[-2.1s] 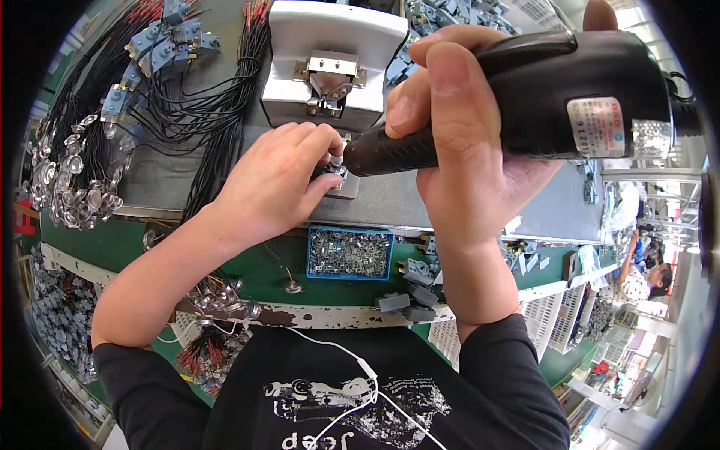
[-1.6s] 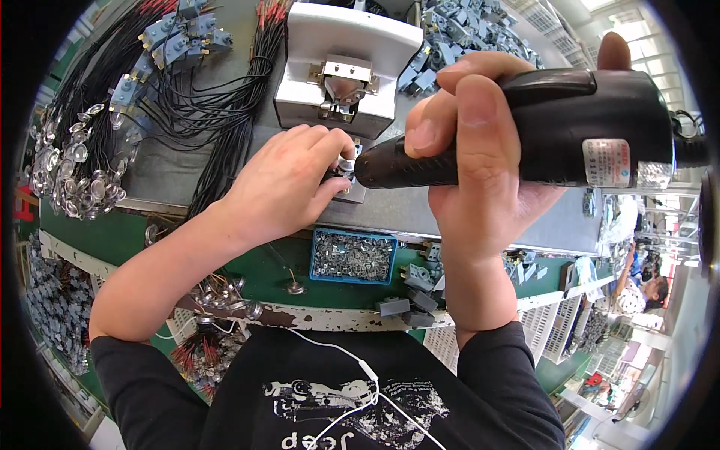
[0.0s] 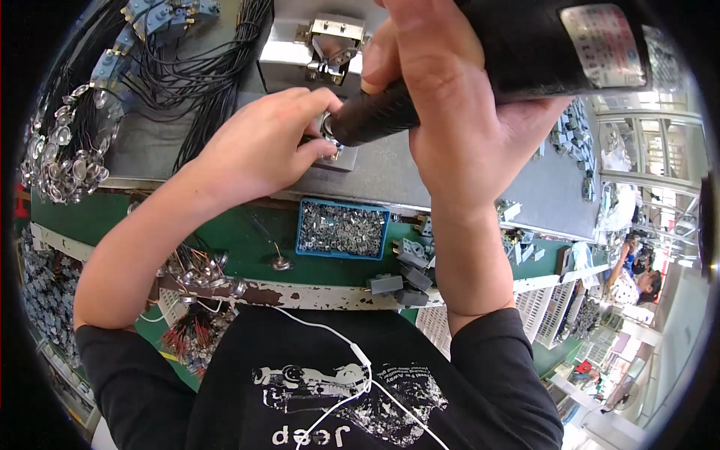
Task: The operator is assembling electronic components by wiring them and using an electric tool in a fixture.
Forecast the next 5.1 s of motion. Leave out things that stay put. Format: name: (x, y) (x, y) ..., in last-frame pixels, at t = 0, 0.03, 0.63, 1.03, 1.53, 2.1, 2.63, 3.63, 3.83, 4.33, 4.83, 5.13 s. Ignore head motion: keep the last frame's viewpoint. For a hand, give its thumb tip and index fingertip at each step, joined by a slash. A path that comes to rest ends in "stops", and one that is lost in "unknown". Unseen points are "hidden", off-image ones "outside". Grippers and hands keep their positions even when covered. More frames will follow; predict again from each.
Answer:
black electric screwdriver: (495, 58) (491, 61) (489, 37) (543, 17) stops
blue thermostat with metal disc and lead: (328, 135) (327, 137) (339, 140) (318, 165) (146, 9) hidden hidden hidden hidden hidden hidden hidden
blue thermostat housing: hidden hidden hidden hidden (528, 127) (338, 135) stops
metal sensor disc with black lead: (280, 263) (280, 263) (280, 263) (280, 263) (280, 263) (307, 279) (355, 253) (405, 164) (348, 219) (371, 182) (326, 196) (332, 130)
left hand: (325, 147)/(332, 115) (325, 147)/(331, 115) (332, 157)/(348, 123) (291, 193)/(324, 154) unknown
right hand: (415, 28)/outside (408, 31)/outside (386, 13)/outside (528, 46)/(606, 45) (514, 142)/(525, 109) (363, 175)/(328, 140) (350, 170)/(323, 136) (393, 163)/(404, 137) (349, 201)/(330, 197) (365, 196)/(352, 160) (354, 192)/(344, 176) (516, 128)/(533, 86)

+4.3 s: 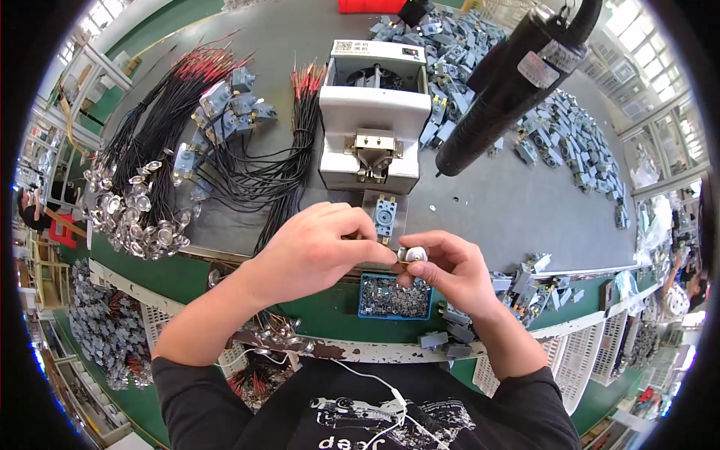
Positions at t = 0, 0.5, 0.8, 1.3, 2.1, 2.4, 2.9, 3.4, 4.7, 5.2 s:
black electric screwdriver: (512, 84) (512, 84) (512, 84) (517, 135) (400, 70) (460, 88) (470, 112) (438, 112) (417, 70) (438, 88)
metal sensor disc with black lead: (415, 255) (380, 268) (381, 215) (386, 221) (386, 221) (384, 220) (388, 219) (391, 218) (383, 222) (383, 222)
left hand: (361, 261)/(383, 260) (357, 280)/(374, 268) (367, 226)/(379, 211) (370, 235)/(372, 219) (379, 240)/(374, 222) (380, 239)/(376, 222) (380, 238)/(375, 221) (382, 236)/(375, 220) (378, 308)/(384, 302) (380, 280)/(382, 272)
right hand: (410, 268)/(398, 241) (402, 265)/(394, 252) (508, 204)/(516, 168) (441, 85)/(479, 69) (334, 50)/outside (341, 84)/(408, 24) (381, 109)/(441, 57) (361, 122)/(410, 78) (339, 65)/outside (343, 93)/(417, 10)

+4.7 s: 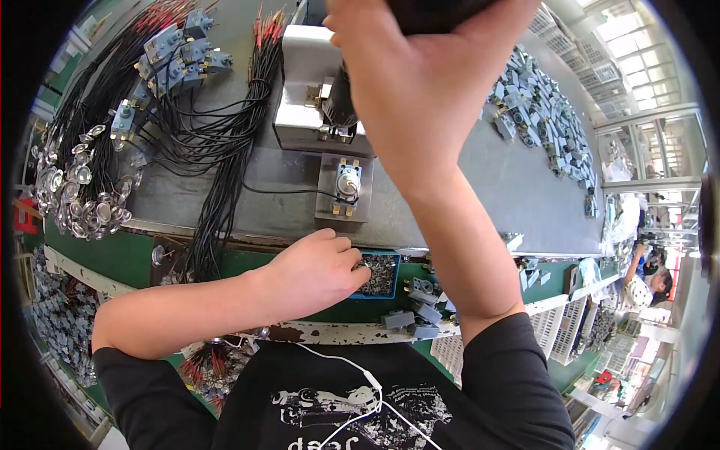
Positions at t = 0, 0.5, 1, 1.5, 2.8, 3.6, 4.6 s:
black electric screwdriver: (411, 13) (435, 39) (529, 130) (471, 109) (501, 71) stops
blue thermostat housing: (347, 187) (347, 187) (347, 187) (347, 187) (185, 28) hidden hidden
left hand: (337, 284)/(344, 278) (342, 255)/(344, 245) (340, 203)/(334, 191) (339, 204)/(339, 175) (208, 69)/(211, 33) (225, 242)/(216, 233) (250, 213)/(252, 209)
right hand: outside (322, 9)/outside (375, 110)/(447, 40) (337, 119)/(363, 84) (508, 113)/(551, 95) (351, 217)/(357, 136) (262, 252)/(269, 250)

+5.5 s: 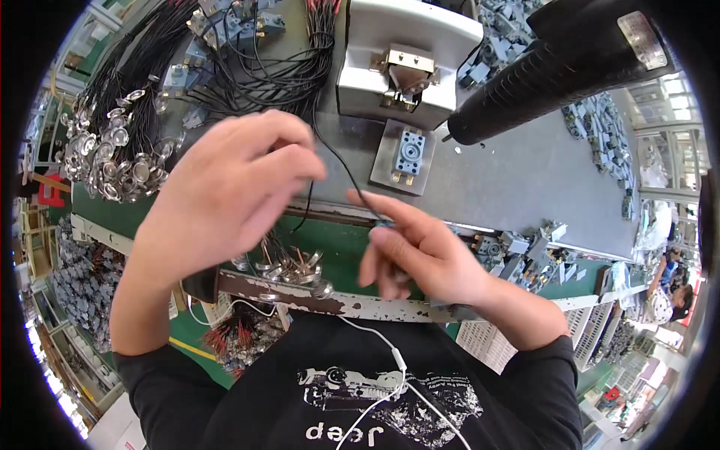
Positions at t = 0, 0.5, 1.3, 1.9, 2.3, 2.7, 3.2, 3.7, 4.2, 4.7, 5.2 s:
black electric screwdriver: (562, 65) (562, 65) (562, 65) (562, 65) (562, 65) (562, 65) (562, 65) (570, 83) outside (498, 2) (533, 41)
metal sensor disc with black lead: (401, 274) (469, 197) (430, 197) (421, 196) (397, 204) (406, 192) (406, 152) stops
left hand: (292, 195)/(317, 183) (370, 176)/(390, 164) (363, 200)/(381, 190) (363, 204)/(386, 204) (360, 230)/(371, 225) (361, 206)/(376, 201) (384, 172)/(389, 151) (375, 165)/(388, 152) (382, 167)/(390, 152) stops
right hand: (375, 235)/(347, 195) (429, 202)/(439, 167) (421, 210)/(402, 184) (422, 200)/(400, 178) (397, 220)/(385, 200) (413, 204)/(394, 175) (657, 140)/(674, 108) (628, 67)/(650, 62) unknown

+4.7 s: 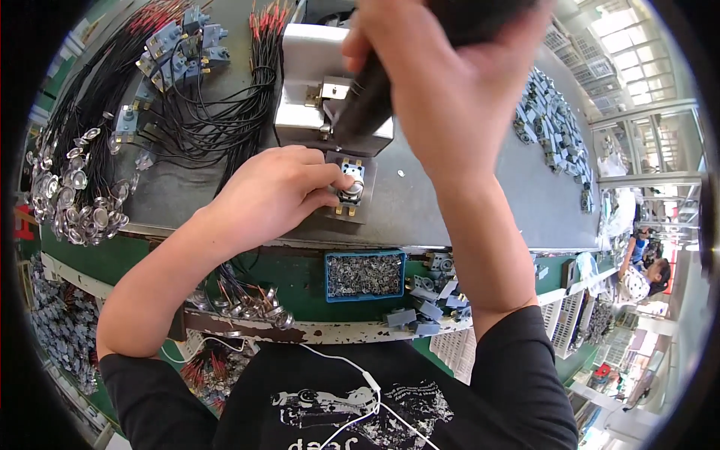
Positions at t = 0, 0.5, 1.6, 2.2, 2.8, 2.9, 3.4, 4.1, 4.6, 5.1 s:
black electric screwdriver: (433, 28) (472, 64) (481, 67) (495, 68) (490, 70) (484, 72) (453, 63) (442, 59) (520, 39) (427, 12)
left hand: (328, 201)/(334, 187) (327, 201)/(334, 186) (326, 202)/(332, 187) (330, 202)/(340, 186) (330, 202)/(335, 186) (330, 203)/(335, 186) (330, 200)/(334, 187) (329, 204)/(333, 187) (343, 289)/(347, 285) (350, 290)/(360, 284)
right hand: outside (367, 24)/outside (404, 63)/(471, 35) (394, 31)/(428, 13) (391, 37)/(425, 24) (388, 40)/(419, 25) (357, 50)/(382, 29) (361, 43)/(393, 23) outside outside

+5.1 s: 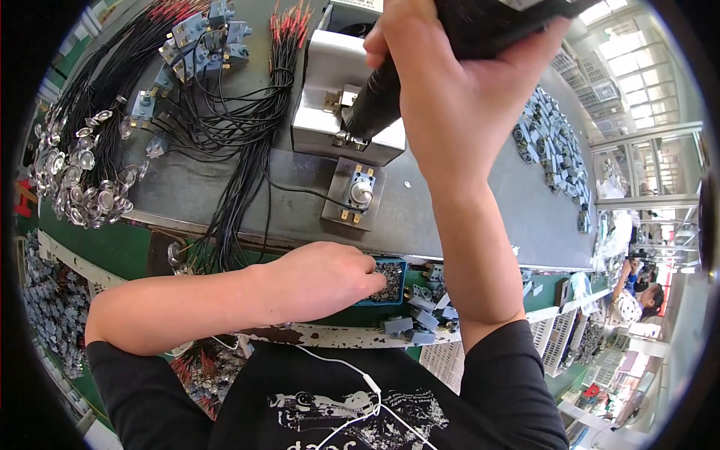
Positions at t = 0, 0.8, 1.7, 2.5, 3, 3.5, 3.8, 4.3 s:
black electric screwdriver: (450, 32) (542, 169) (511, 162) (556, 39) (459, 33) (516, 76) (531, 163) (518, 149)
left hand: (351, 293)/(361, 287) (352, 210)/(348, 194) (348, 208)/(359, 177) (349, 212)/(348, 205) (348, 211)/(348, 203) (346, 211)/(345, 202) (350, 209)/(349, 188) (350, 209)/(352, 182)
right hand: outside (484, 136)/(506, 84) (465, 110)/(499, 63) unknown

